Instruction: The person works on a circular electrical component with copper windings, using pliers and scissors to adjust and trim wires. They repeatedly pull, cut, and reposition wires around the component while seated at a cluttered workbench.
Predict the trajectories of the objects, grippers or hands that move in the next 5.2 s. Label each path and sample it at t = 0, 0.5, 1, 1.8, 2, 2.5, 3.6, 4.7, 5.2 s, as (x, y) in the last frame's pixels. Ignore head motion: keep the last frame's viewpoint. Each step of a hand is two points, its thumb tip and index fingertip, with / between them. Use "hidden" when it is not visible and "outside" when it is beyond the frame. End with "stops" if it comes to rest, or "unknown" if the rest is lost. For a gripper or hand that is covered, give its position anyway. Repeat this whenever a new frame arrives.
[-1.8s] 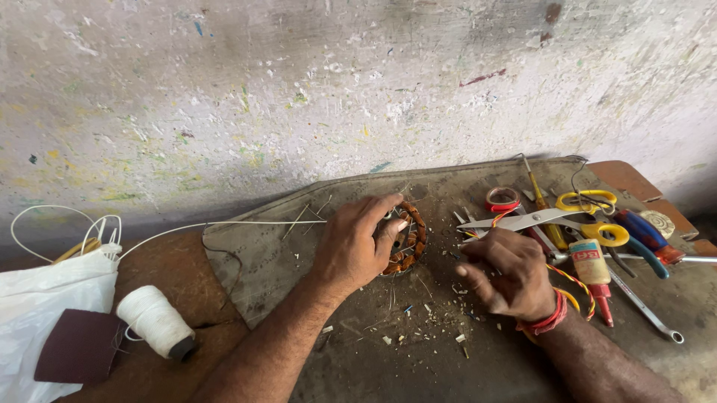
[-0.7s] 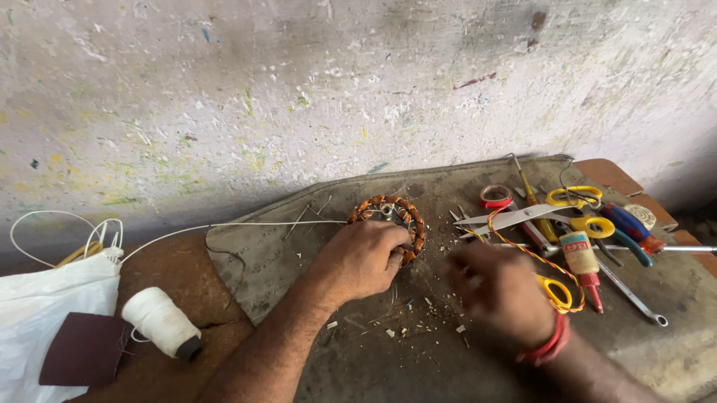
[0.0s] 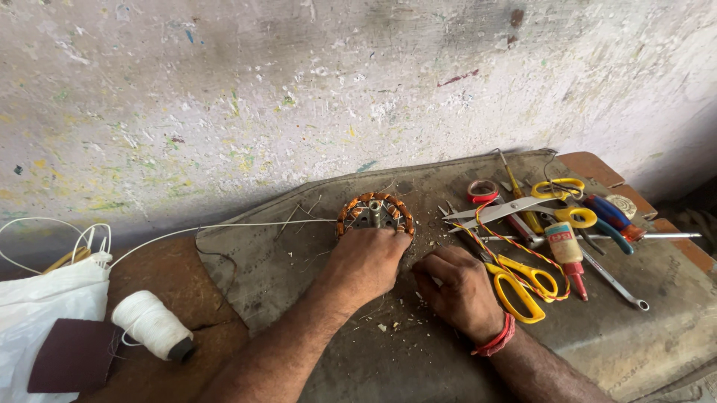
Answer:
left hand: (394, 254)/(398, 249) (392, 255)/(392, 249) (394, 250)/(404, 236) (393, 248)/(383, 250) (397, 263)/(383, 260) (394, 260)/(386, 262) (431, 254)/(427, 250) (404, 262)/(412, 254) (400, 263)/(408, 258)
right hand: (420, 276)/(418, 270) (429, 271)/(433, 268) (430, 274)/(436, 271) (426, 274)/(430, 270) (421, 261)/(422, 257) (439, 257)/(442, 249) (416, 287)/(412, 274) (427, 265)/(424, 264) (428, 269)/(426, 269)

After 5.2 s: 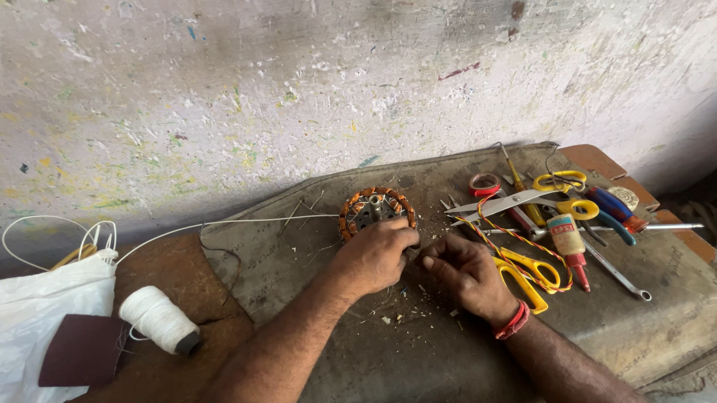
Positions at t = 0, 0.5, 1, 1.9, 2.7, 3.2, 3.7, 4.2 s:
right hand: (429, 262)/(427, 262) (441, 244)/(437, 248) (427, 266)/(418, 248) (425, 261)/(424, 253) (427, 257)/(427, 249) (426, 258)/(423, 250) (425, 267)/(419, 256) (431, 254)/(434, 248)

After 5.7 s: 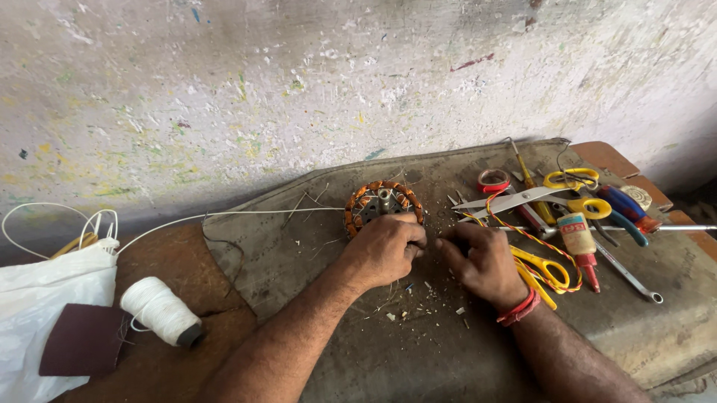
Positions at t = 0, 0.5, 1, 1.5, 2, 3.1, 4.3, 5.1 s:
left hand: (418, 252)/(419, 250) (416, 249)/(418, 246) (422, 254)/(419, 250) (416, 252)/(419, 242) (410, 250)/(415, 241) (404, 250)/(415, 235) (407, 251)/(414, 239) (405, 253)/(419, 232)
right hand: (439, 252)/(443, 248) (436, 264)/(435, 257) (462, 229)/(477, 227) (470, 233)/(483, 211) (436, 253)/(439, 244) (432, 256)/(431, 242) (431, 247)/(438, 227) (431, 251)/(437, 243)

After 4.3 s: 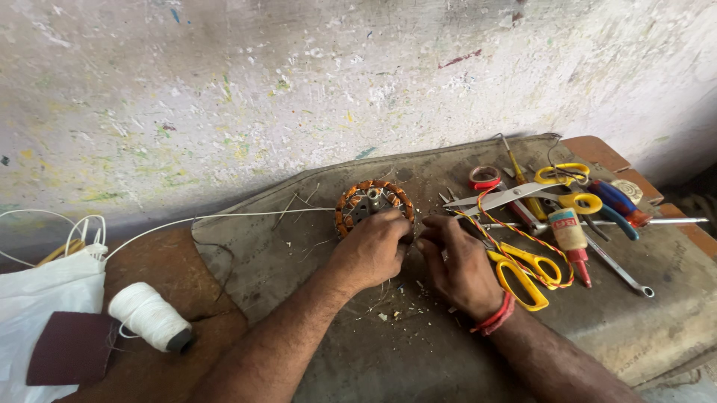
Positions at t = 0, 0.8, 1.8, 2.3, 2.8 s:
left hand: (397, 249)/(405, 237) (395, 251)/(409, 230) (443, 294)/(446, 301) (396, 211)/(402, 191) (385, 201)/(385, 184)
right hand: (420, 244)/(426, 224) (421, 248)/(426, 241) (482, 217)/(483, 204) (499, 218)/(493, 203) (464, 251)/(458, 237)

